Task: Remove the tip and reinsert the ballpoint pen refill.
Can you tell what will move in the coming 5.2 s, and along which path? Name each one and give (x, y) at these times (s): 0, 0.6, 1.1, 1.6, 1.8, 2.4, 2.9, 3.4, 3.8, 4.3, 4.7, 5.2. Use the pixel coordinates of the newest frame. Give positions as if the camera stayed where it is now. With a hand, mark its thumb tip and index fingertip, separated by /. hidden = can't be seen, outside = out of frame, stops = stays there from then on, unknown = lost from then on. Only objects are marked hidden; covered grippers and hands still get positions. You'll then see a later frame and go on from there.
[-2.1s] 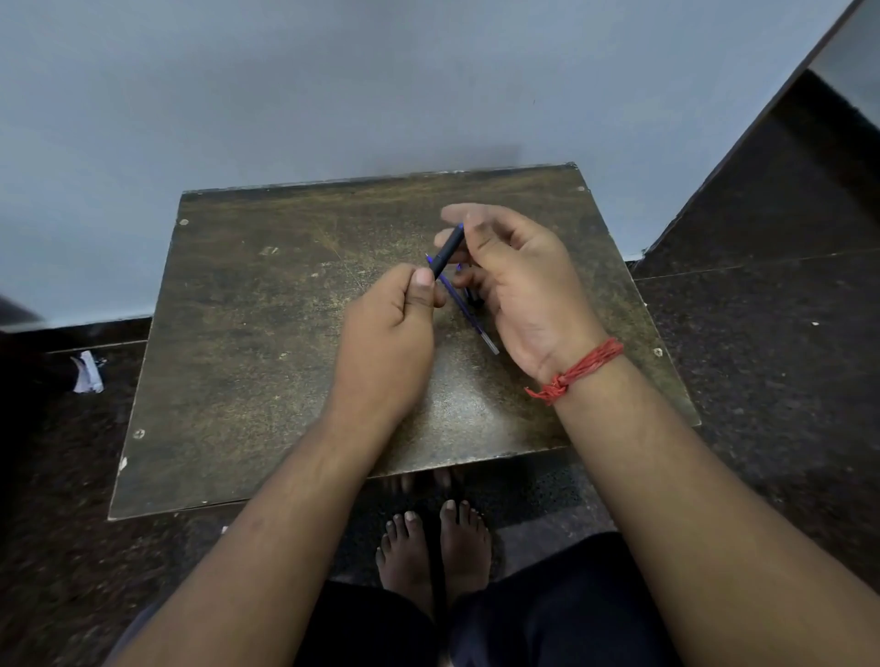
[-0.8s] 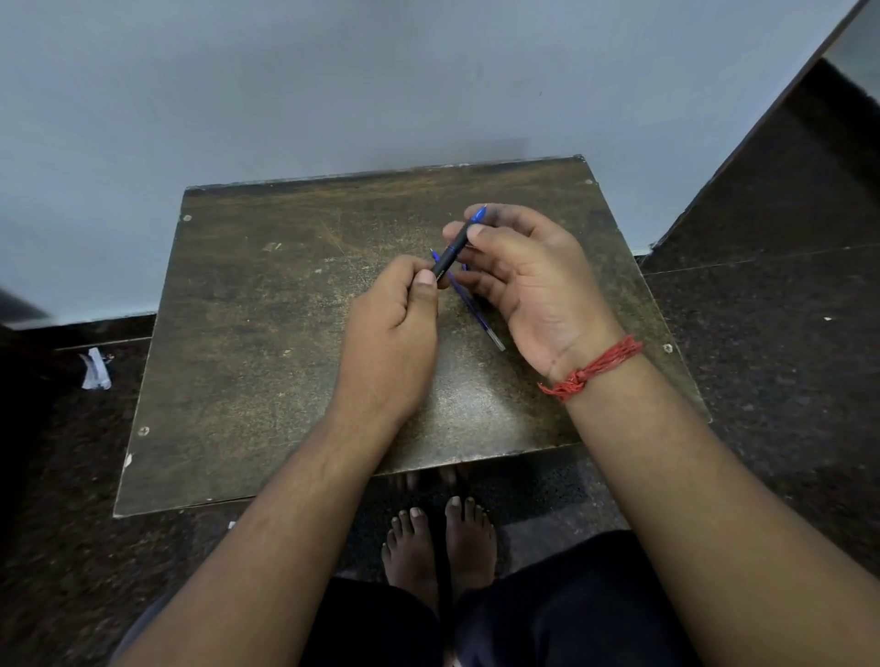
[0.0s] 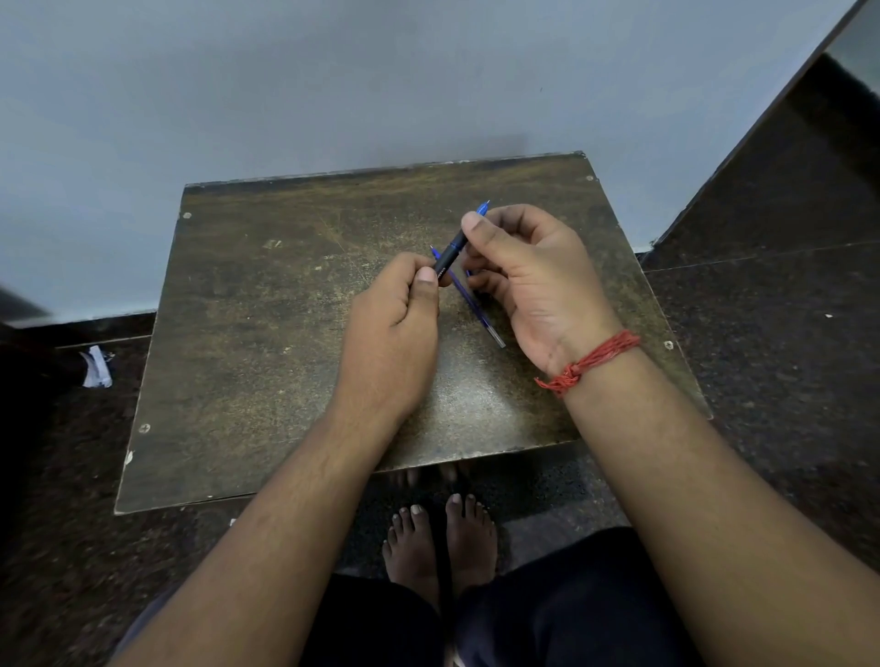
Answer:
black pen grip section with blue tip: (469, 228) (473, 227) (471, 226) (473, 228) (475, 230) (475, 228) (479, 227) (521, 201) (525, 208) (483, 258) (487, 274) (487, 274)
blue ink refill with clear end: hidden hidden hidden hidden hidden hidden hidden (479, 238) (465, 235) (454, 229) (462, 232) (499, 233)
right hand: (466, 224)/(480, 230) (467, 219)/(480, 227) (482, 240)/(478, 217) (483, 242)/(471, 218) (470, 224)/(478, 223) (479, 239)/(476, 217) (490, 238)/(478, 210) (525, 197)/(526, 191) (520, 217)/(516, 215) (489, 245)/(496, 241) (477, 215)/(475, 244) (512, 213)/(516, 226)

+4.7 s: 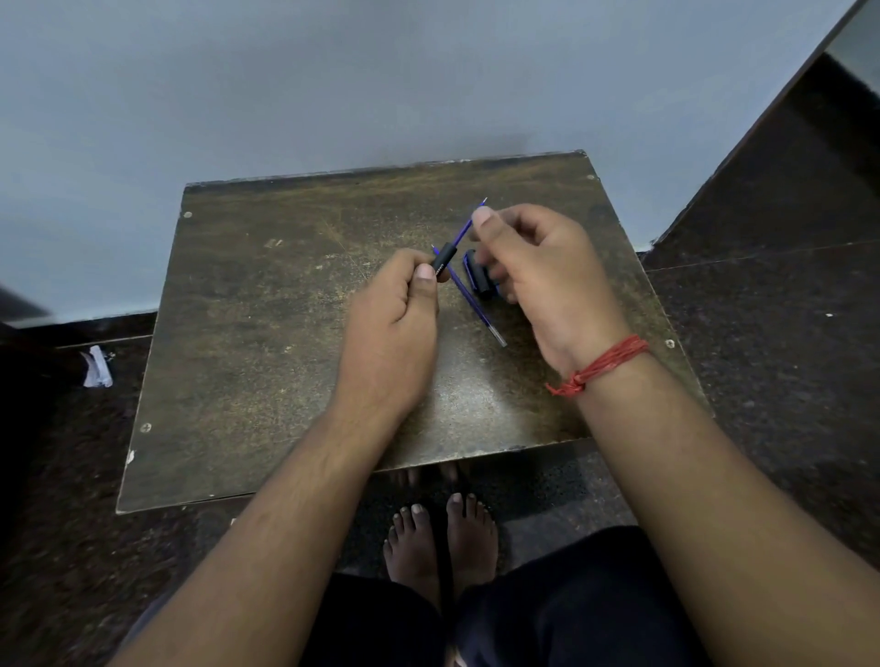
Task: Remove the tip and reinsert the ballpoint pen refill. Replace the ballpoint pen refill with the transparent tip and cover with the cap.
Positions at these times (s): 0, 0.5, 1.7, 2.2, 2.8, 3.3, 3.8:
black pen barrel: (443, 260) (456, 268) (443, 261) (438, 258) (403, 245) (408, 249) (439, 262)
blue ink refill with clear end: (470, 298) (470, 298) (470, 298) (470, 298) (453, 299) (467, 221) (529, 209)
blue ink refill with clear end: (463, 231) (500, 231) (542, 239) (539, 233) (544, 247) hidden hidden
left hand: (423, 265)/(444, 280) (438, 271)/(450, 292) (423, 265)/(445, 285) (420, 263)/(445, 279) (382, 252)/(415, 268) (390, 253)/(421, 270) (420, 266)/(439, 287)
right hand: (478, 214)/(476, 243) (512, 211)/(517, 225) (542, 242)/(552, 242) (539, 234)/(543, 235) (473, 303)/(485, 297) (471, 259)/(480, 255) (499, 223)/(516, 220)

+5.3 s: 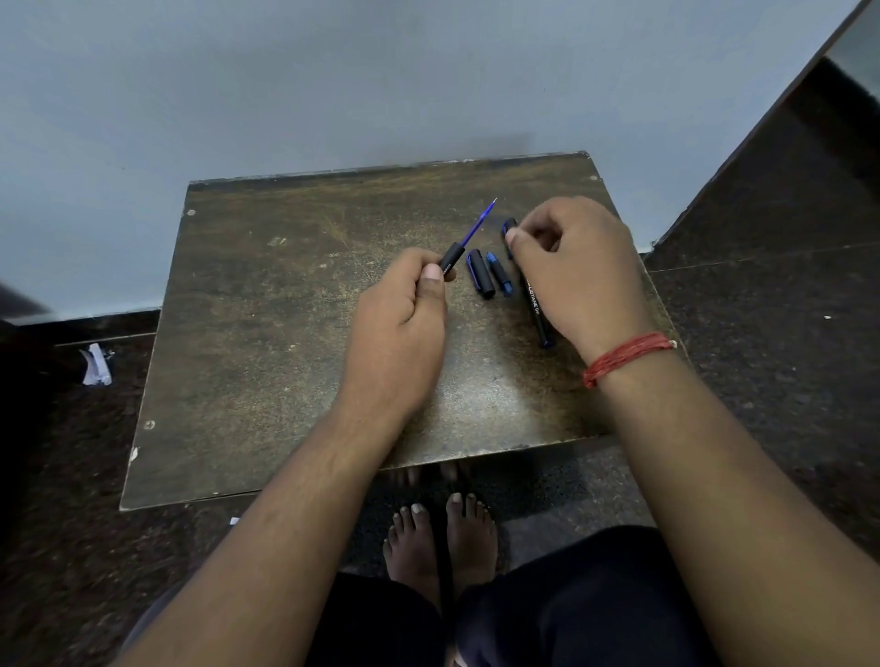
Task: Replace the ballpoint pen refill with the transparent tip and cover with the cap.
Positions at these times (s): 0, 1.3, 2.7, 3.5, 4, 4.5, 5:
black pen grip section with blue tip: (499, 272) (533, 206) (485, 224) (479, 224) (481, 232) (486, 232) (487, 237)
right hand: (513, 228)/(518, 240) (510, 226)/(524, 206) (474, 252)/(479, 206) (477, 221)/(480, 214) (485, 211)/(495, 223) (480, 219)/(494, 231) (488, 212)/(503, 232)

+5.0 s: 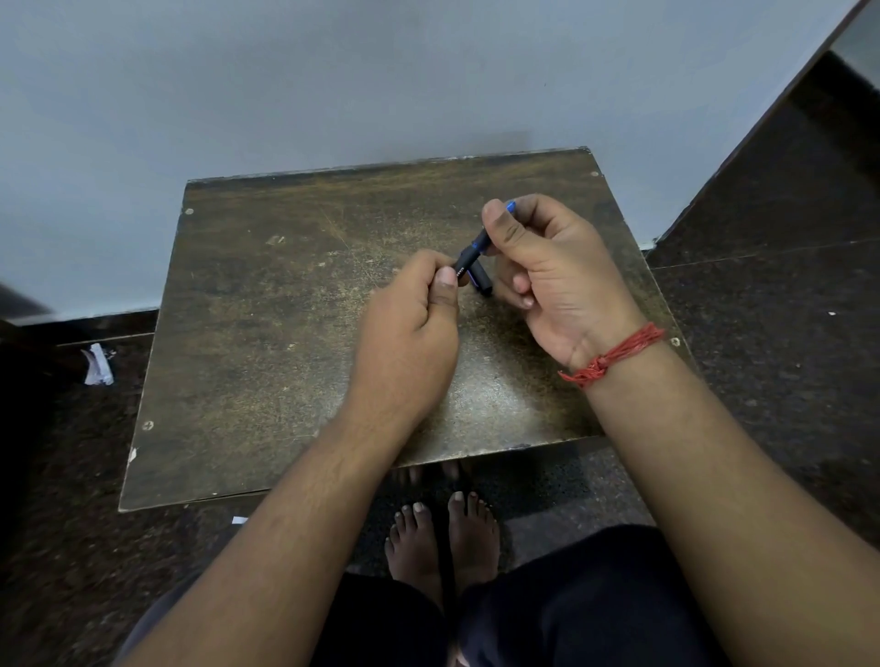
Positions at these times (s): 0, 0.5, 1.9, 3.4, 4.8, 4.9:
black pen cap with blue clip: (480, 276) (480, 276) (480, 276) (480, 276) (543, 196) (540, 199)
right hand: (488, 209)/(503, 229) (487, 214)/(488, 224) (490, 213)/(482, 213) (487, 213)/(481, 221) (548, 199)/(542, 174) (544, 201)/(540, 170)

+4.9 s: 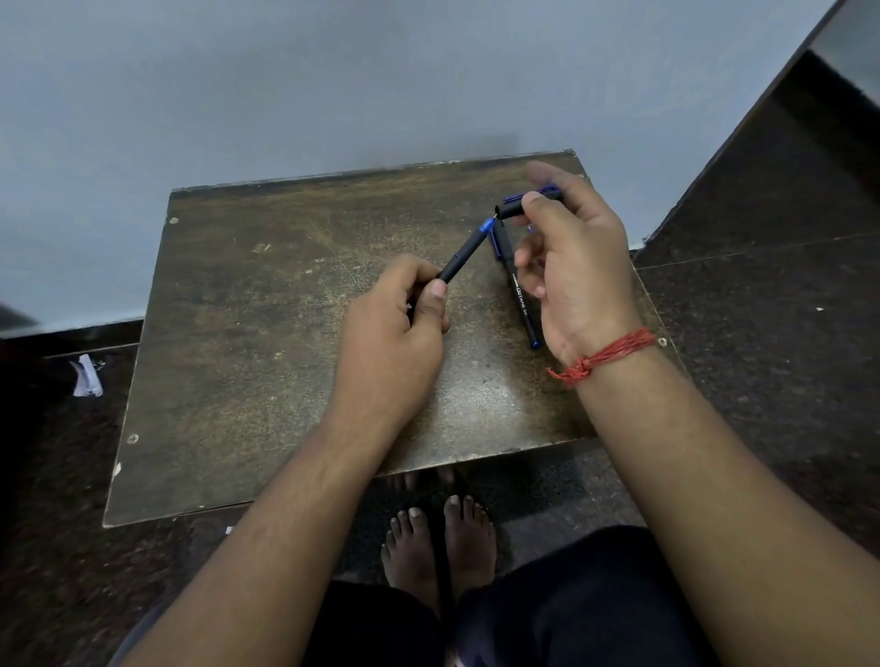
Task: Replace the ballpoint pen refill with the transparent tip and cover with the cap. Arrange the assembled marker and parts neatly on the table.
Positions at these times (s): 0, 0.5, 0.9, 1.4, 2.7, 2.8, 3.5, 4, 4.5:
black pen barrel: (448, 272) (439, 271) (428, 272) (423, 275) (490, 293) (490, 293) (398, 296) (367, 306) (375, 328)
black pen cap with blue clip: (524, 204) (471, 226) (456, 227) (457, 216) (475, 243) (475, 243) (391, 266) (361, 278) (361, 280)
blue ink refill with clear end: hidden hidden hidden (552, 281) (552, 281) (552, 281) (552, 281) (552, 281) (546, 263)
blue ink refill with clear end: hidden hidden (565, 280) (565, 280) (565, 280) (565, 280) (565, 280) (565, 280) (560, 258)
capped black pen with white lettering: (516, 285) hidden hidden hidden (500, 236) (501, 239) (407, 257) (375, 267) (390, 319)
left hand: (438, 284)/(450, 291) (432, 282)/(441, 292) (422, 286)/(430, 293) (424, 282)/(433, 279) (427, 281)/(379, 218) (424, 280)/(376, 217) (351, 307)/(294, 248) (340, 330)/(300, 260) (366, 328)/(326, 258)
right hand: (529, 205)/(524, 174) (467, 228)/(482, 214) (446, 241)/(465, 210) (429, 249)/(439, 255) (503, 240)/(521, 238) (505, 251)/(527, 243) (405, 317)/(410, 289) (368, 320)/(378, 290) (559, 277)/(574, 260)

